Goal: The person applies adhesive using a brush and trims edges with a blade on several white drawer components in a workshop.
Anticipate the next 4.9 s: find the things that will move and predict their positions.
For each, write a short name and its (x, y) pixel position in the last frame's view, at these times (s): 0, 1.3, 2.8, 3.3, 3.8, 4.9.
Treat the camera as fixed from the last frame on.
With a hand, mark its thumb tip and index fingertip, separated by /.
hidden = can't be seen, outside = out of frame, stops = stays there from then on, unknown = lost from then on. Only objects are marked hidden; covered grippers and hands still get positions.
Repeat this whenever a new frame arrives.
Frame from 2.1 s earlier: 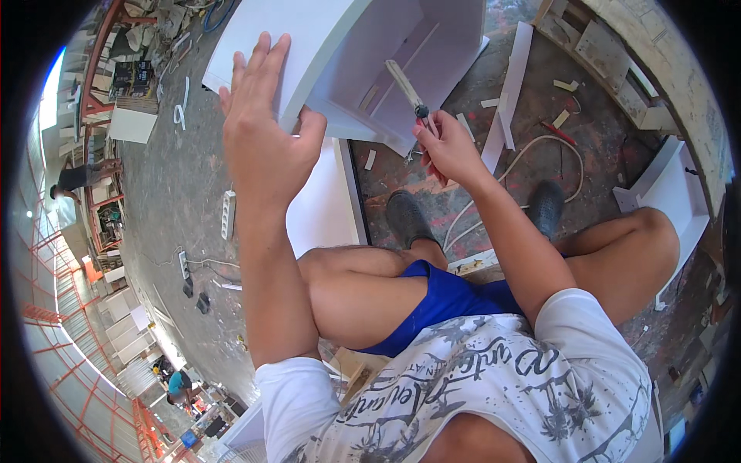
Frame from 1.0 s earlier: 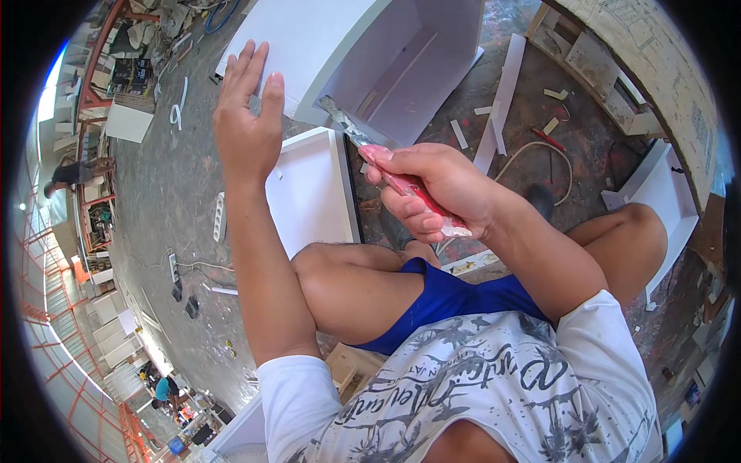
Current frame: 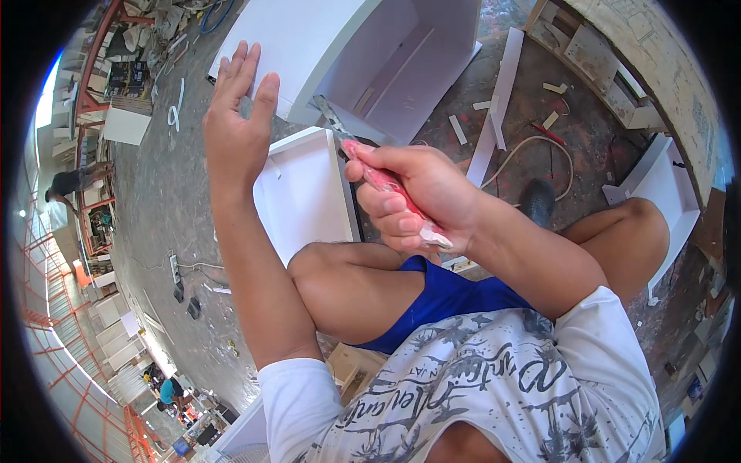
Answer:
red utility knife: (373, 171) (416, 80) (431, 55) (453, 31) (506, 45) (599, 33)
white open-front cabinet box: hidden (343, 36) hidden (355, 21) (342, 26) (389, 24)
right hand: (362, 140)/(358, 166) (423, 50)/(399, 67) (405, 39)/(413, 38) (432, 14)/(437, 12) (518, 51)/(477, 51) (577, 24)/(568, 23)

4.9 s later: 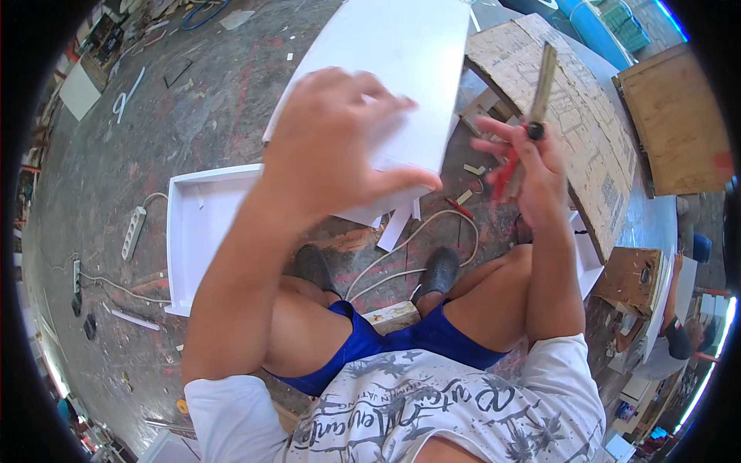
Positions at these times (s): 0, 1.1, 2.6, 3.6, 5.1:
red utility knife: (531, 134) (498, 193) (453, 207) (459, 193) (477, 171)
white open-front cabinet box: (382, 98) (373, 110) (395, 115) (397, 107) (377, 105)
left hand: (417, 180)/(400, 106) (303, 137)/(275, 102) (403, 194)/(393, 118) (400, 174)/(382, 107) (328, 78)/(292, 56)
right hand: (516, 126)/(509, 124) (496, 214)/(495, 188) (474, 233)/(470, 192) (480, 217)/(474, 178) (483, 188)/(487, 154)

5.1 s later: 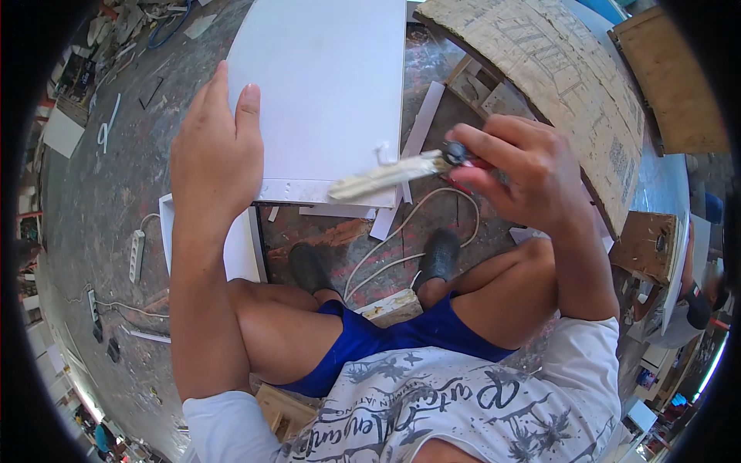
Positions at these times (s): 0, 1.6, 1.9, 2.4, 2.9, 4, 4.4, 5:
red utility knife: (446, 160) (453, 61) (443, 41) (430, 15) (420, 13) (434, 6) (464, 7) (431, 86)
white open-front cabinet box: (318, 98) (311, 82) (311, 84) (314, 79) (308, 63) (273, 84) (281, 89) (276, 91)
left hand: (248, 86)/(216, 70) (232, 97)/(218, 74) (231, 101)/(218, 75) (238, 101)/(219, 75) (413, 162)/(389, 91) (229, 124)/(222, 61) (243, 88)/(239, 50) (246, 160)/(271, 115)
right hand: (455, 180)/(458, 135) (456, 70)/(455, 42) (451, 50)/(452, 25) (441, 25)/(443, 9) (435, 24)/(443, 18) (445, 15)/(456, 24) (477, 19)/(481, 23) (456, 104)/(467, 91)

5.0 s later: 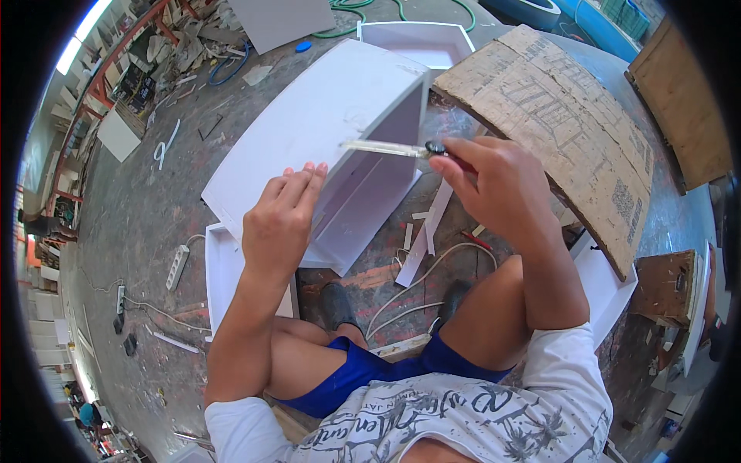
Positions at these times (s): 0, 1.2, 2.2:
red utility knife: (427, 152) (430, 146) (461, 109)
white open-front cabinet box: (324, 150) (334, 161) (342, 153)
left hand: (300, 196)/(320, 166) (298, 195)/(300, 151) (296, 199)/(304, 149)
right hand: (443, 164)/(456, 154) (436, 154)/(457, 154) (464, 117)/(480, 119)

